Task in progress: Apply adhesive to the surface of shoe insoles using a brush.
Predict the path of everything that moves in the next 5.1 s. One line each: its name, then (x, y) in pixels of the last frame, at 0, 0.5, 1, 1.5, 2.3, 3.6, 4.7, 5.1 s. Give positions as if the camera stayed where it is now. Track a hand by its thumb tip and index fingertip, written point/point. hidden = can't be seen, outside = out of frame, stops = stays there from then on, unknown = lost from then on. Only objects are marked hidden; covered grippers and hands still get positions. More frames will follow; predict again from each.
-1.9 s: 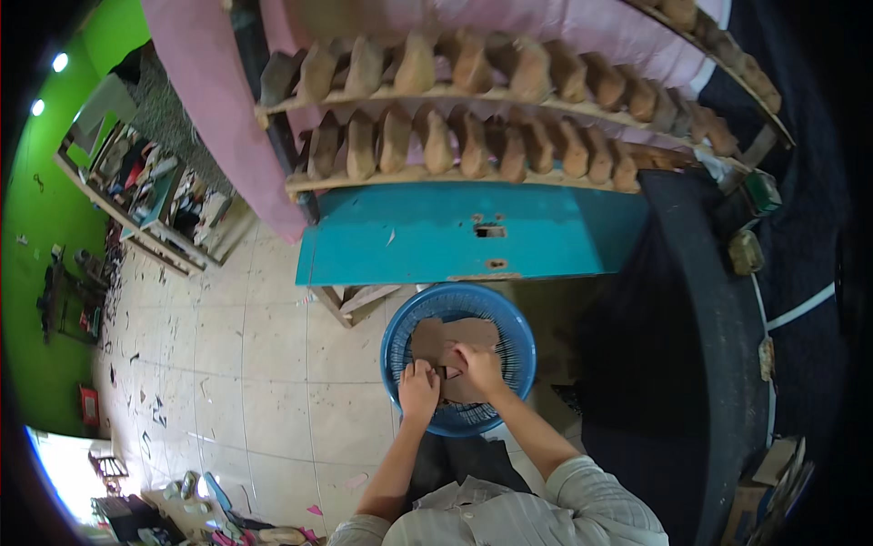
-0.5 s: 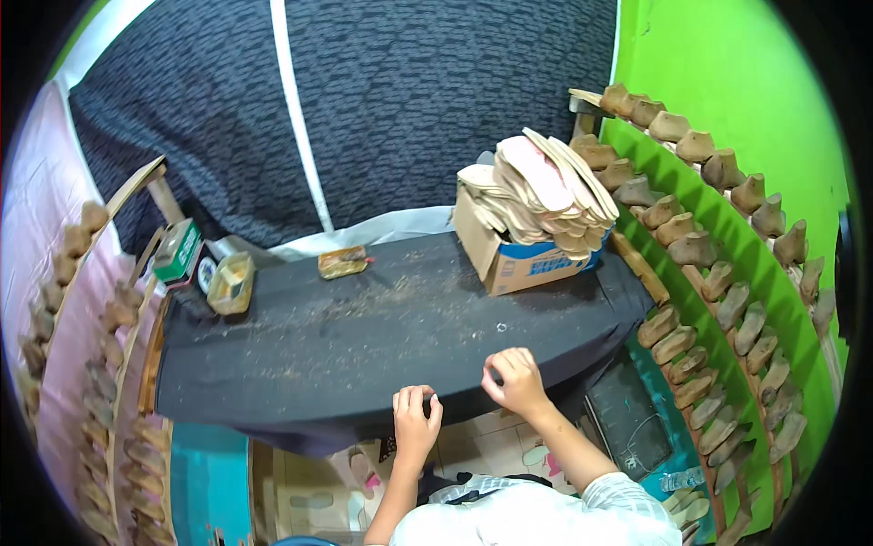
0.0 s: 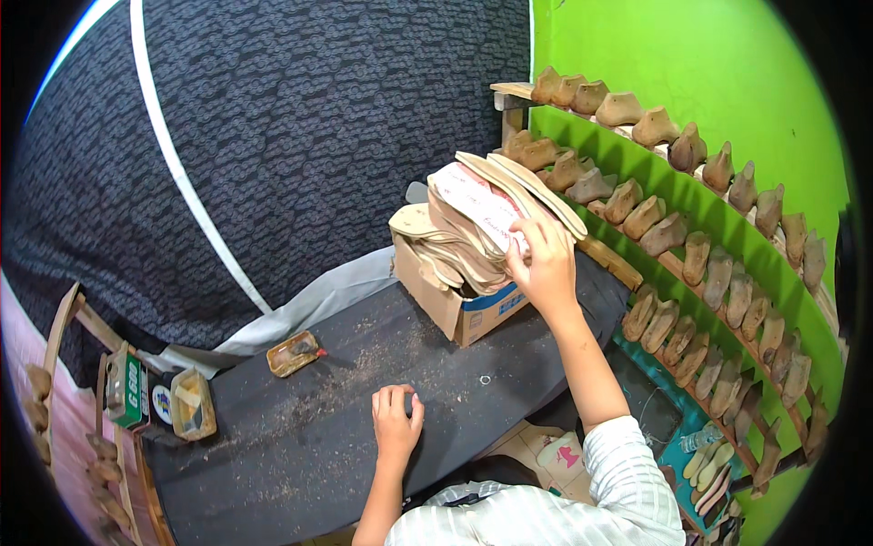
tan shoe insole: hidden (519, 189) (501, 193) (369, 313) (283, 450) (281, 437) (282, 439) (270, 438)
glue-caked brush with red handle: (306, 351) (306, 351) (306, 351) (306, 351) (306, 351) (242, 402) (251, 438) (265, 459)
left hand: (415, 400)/(410, 393) (426, 382)/(422, 375) (419, 395)/(414, 391) (395, 398)/(389, 379) (260, 465)/(298, 441) (258, 455)/(305, 437) (260, 454)/(294, 431) (251, 455)/(288, 437)
right hand: (516, 242)/(517, 232) (521, 211)/(525, 186) (524, 216)/(525, 190) (440, 346)/(426, 323) (334, 372)/(341, 337) (269, 430)/(256, 411) (279, 476)/(271, 456) (293, 489)/(283, 471)

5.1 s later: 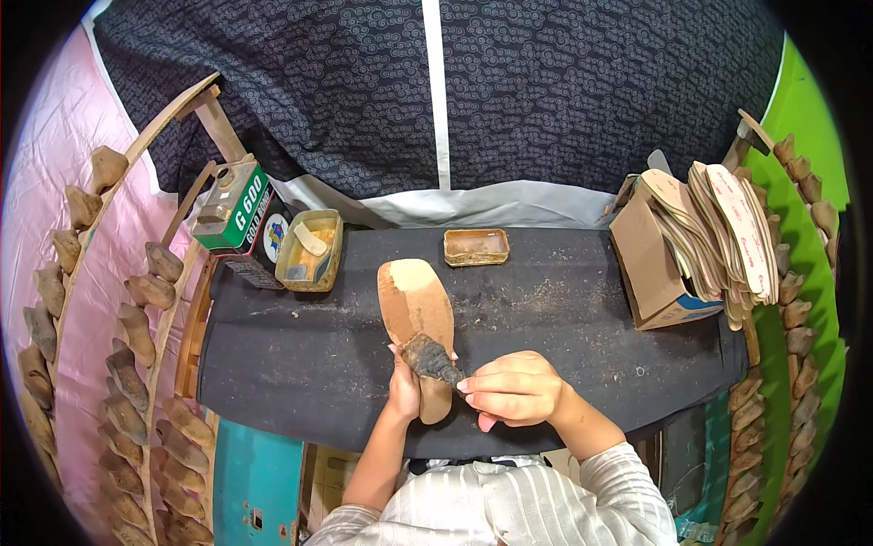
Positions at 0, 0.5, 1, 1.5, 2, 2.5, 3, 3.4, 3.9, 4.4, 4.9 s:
tan shoe insole: (420, 333) (426, 331) (423, 325) (434, 332) (400, 319) (384, 322) (370, 327) (360, 336) (353, 334) (408, 324) (415, 328)
glue-caked brush with red handle: (447, 371) (463, 372) (497, 380) (504, 378) (491, 376) (490, 380) (487, 381) (499, 388) (510, 377) (504, 240) (498, 242)
left hand: (385, 344)/(439, 339) (398, 344)/(448, 338) (395, 343)/(453, 323) (405, 351)/(460, 331) (376, 343)/(427, 309) (361, 349)/(406, 308) (349, 358)/(388, 312) (337, 362)/(369, 313) (328, 358)/(360, 311) (376, 346)/(431, 319) (386, 349)/(439, 324)
right hand: (469, 423)/(471, 397) (486, 425)/(490, 406) (522, 427)/(527, 409) (528, 421)/(537, 411) (519, 426)/(523, 408) (524, 425)/(520, 404) (514, 421)/(518, 407) (530, 424)/(527, 404) (531, 403)/(533, 389) (523, 246)/(518, 236) (512, 248)/(508, 238)

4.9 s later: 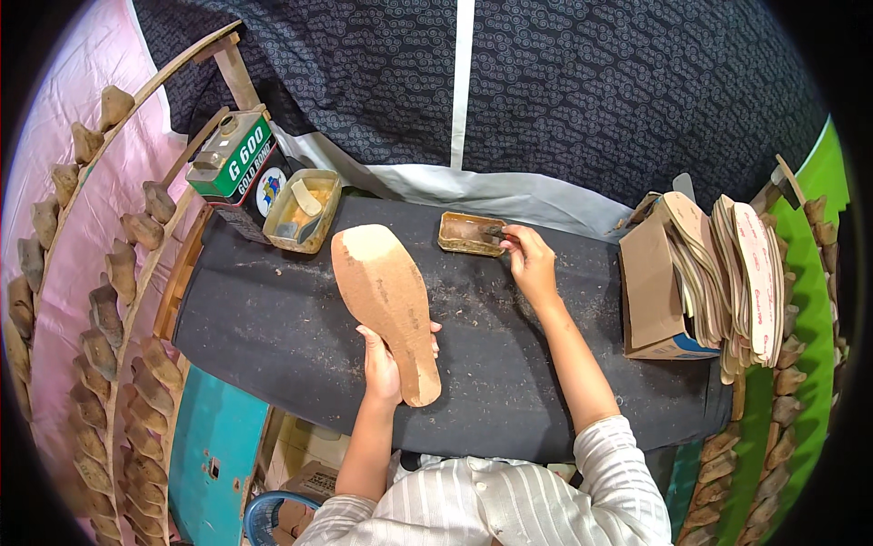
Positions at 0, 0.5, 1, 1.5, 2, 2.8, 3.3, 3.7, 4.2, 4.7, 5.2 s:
tan shoe insole: (389, 308) (411, 313) (416, 321) (418, 322) (412, 321) (415, 323) (415, 321) (410, 320) (404, 315) (413, 309) (402, 306)
glue-caked brush with red handle: (496, 233) (494, 248) (460, 285) (457, 284) (456, 292) (471, 301) (449, 305) (454, 305) (457, 328) (464, 362) (458, 366)
left hand: (354, 325)/(415, 308) (375, 330)/(434, 316) (382, 339)/(437, 319) (382, 341)/(438, 321) (373, 340)/(431, 320) (376, 342)/(435, 326) (378, 339)/(428, 316) (371, 337)/(427, 318) (368, 330)/(423, 310) (373, 323)/(424, 307) (359, 321)/(416, 305)
right hand: (510, 242)/(507, 231) (506, 298)/(521, 279) (472, 350)/(489, 335) (474, 356)/(488, 338) (479, 374)/(492, 350) (498, 364)/(512, 339) (472, 381)/(483, 350) (482, 381)/(492, 353) (480, 392)/(485, 368) (479, 420)/(480, 390) (477, 421)/(474, 396)

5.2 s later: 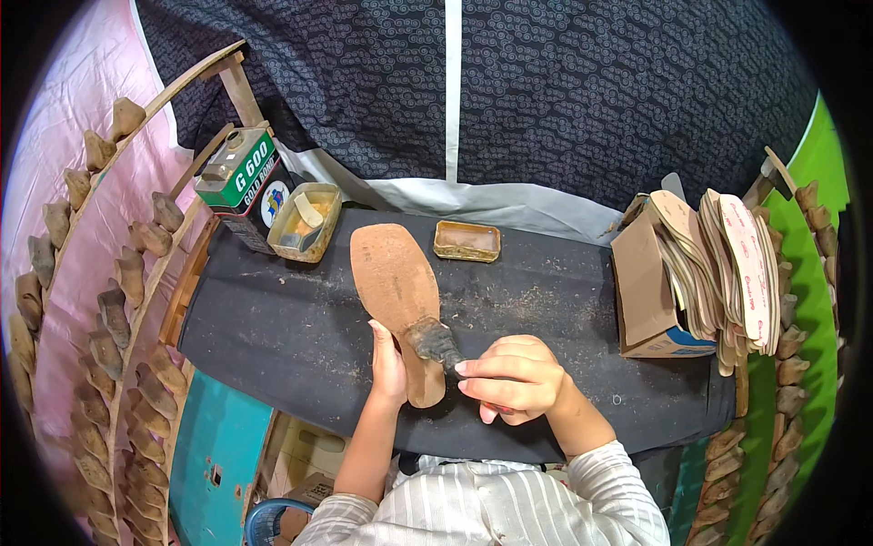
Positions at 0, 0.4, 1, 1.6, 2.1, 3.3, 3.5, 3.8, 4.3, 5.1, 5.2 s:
tan shoe insole: (400, 308) (396, 307) (388, 315) (388, 315) (374, 312) (321, 316) (314, 317) (324, 314) (337, 322) stops
glue-caked brush with red handle: (449, 355) (452, 361) (464, 323) (454, 309) (429, 330) (408, 366) (433, 383) (425, 374) (489, 239) stops
left hand: (359, 322)/(413, 309) (362, 322)/(406, 303) (352, 329)/(416, 318) (351, 331)/(414, 318) (340, 331)/(386, 306) (294, 346)/(333, 303) (290, 344)/(333, 299) (293, 338)/(340, 298) (305, 340)/(356, 310) stops
right hand: (468, 409)/(464, 384) (471, 407)/(469, 389) (487, 380)/(487, 357) (475, 381)/(477, 361) (464, 390)/(462, 375) (447, 418)/(440, 405) (464, 417)/(456, 406) (462, 419)/(455, 408) (511, 253)/(502, 241) (511, 246)/(502, 233) (513, 247)/(503, 234)

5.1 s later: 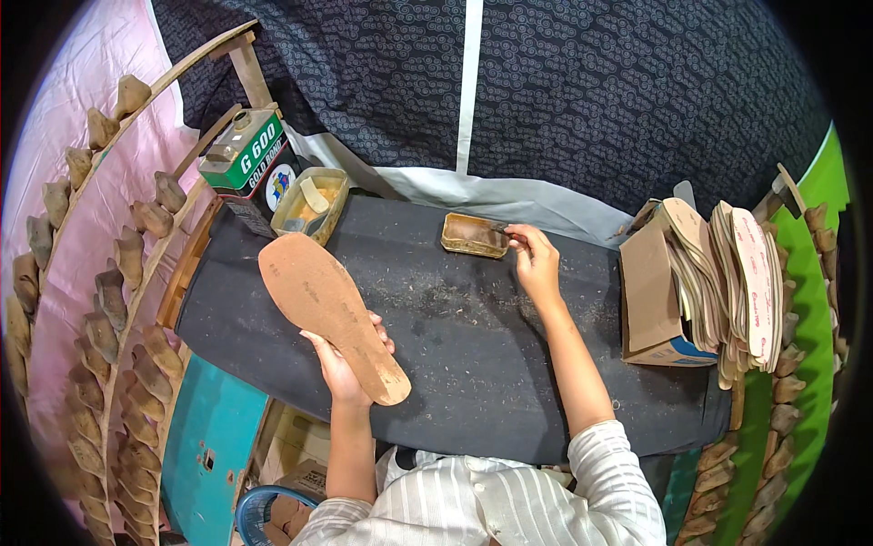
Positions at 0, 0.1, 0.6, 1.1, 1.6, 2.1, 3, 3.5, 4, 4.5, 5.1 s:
tan shoe insole: (331, 314) (333, 312) (337, 310) (327, 308) (321, 308) (315, 308) (310, 311) (306, 314) (305, 313) (310, 315) (354, 303)
glue-caked brush with red handle: (501, 233) (503, 234) (469, 303) (433, 371) (431, 386) (440, 400) (447, 377) (443, 394) (455, 392) (459, 385) (459, 337)
left hand: (297, 333)/(353, 301) (299, 331)/(355, 301) (306, 325)/(356, 290) (297, 326)/(343, 288) (291, 325)/(340, 286) (283, 328)/(330, 286) (279, 334)/(324, 288) (272, 341)/(312, 288) (272, 340)/(310, 287) (278, 339)/(314, 288) (313, 326)/(363, 288)
right hand: (520, 243)/(512, 229) (522, 245)/(514, 230) (500, 337)/(498, 322) (466, 416)/(462, 403) (467, 428)/(461, 418) (474, 434)/(468, 426) (483, 416)/(477, 405) (481, 430)/(473, 419) (487, 420)/(480, 412) (484, 428)/(480, 417) (489, 395)/(489, 376)

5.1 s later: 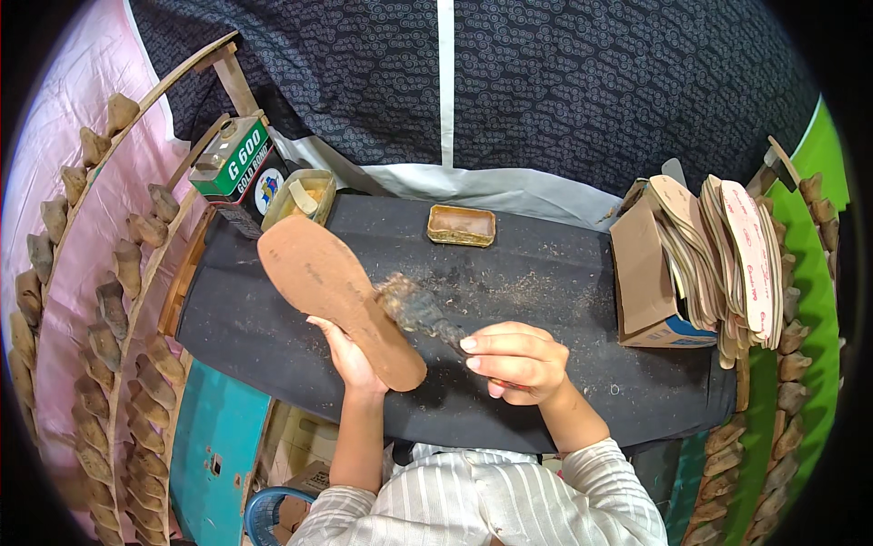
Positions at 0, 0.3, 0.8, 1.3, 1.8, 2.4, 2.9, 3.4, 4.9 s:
tan shoe insole: (340, 298) (344, 296) (387, 300) (379, 303) (390, 305) (399, 306) (399, 304) (349, 302) (374, 304)
glue-caked brush with red handle: (436, 324) (434, 351) (452, 278) (469, 324) (455, 306) (430, 301) (430, 289) (454, 327) (490, 234)
left hand: (301, 322)/(349, 283) (311, 321)/(355, 287) (348, 322)/(408, 307) (341, 321)/(399, 304) (355, 319)/(409, 308) (368, 316)/(413, 299) (359, 315)/(404, 297) (317, 315)/(373, 299) (338, 314)/(399, 305)
right hand: (472, 381)/(468, 361) (471, 393)/(463, 381) (487, 351)/(486, 323) (496, 365)/(494, 344) (489, 353)/(481, 338) (459, 361)/(455, 342) (458, 355)/(454, 337) (495, 331)/(482, 322) (497, 248)/(509, 228)

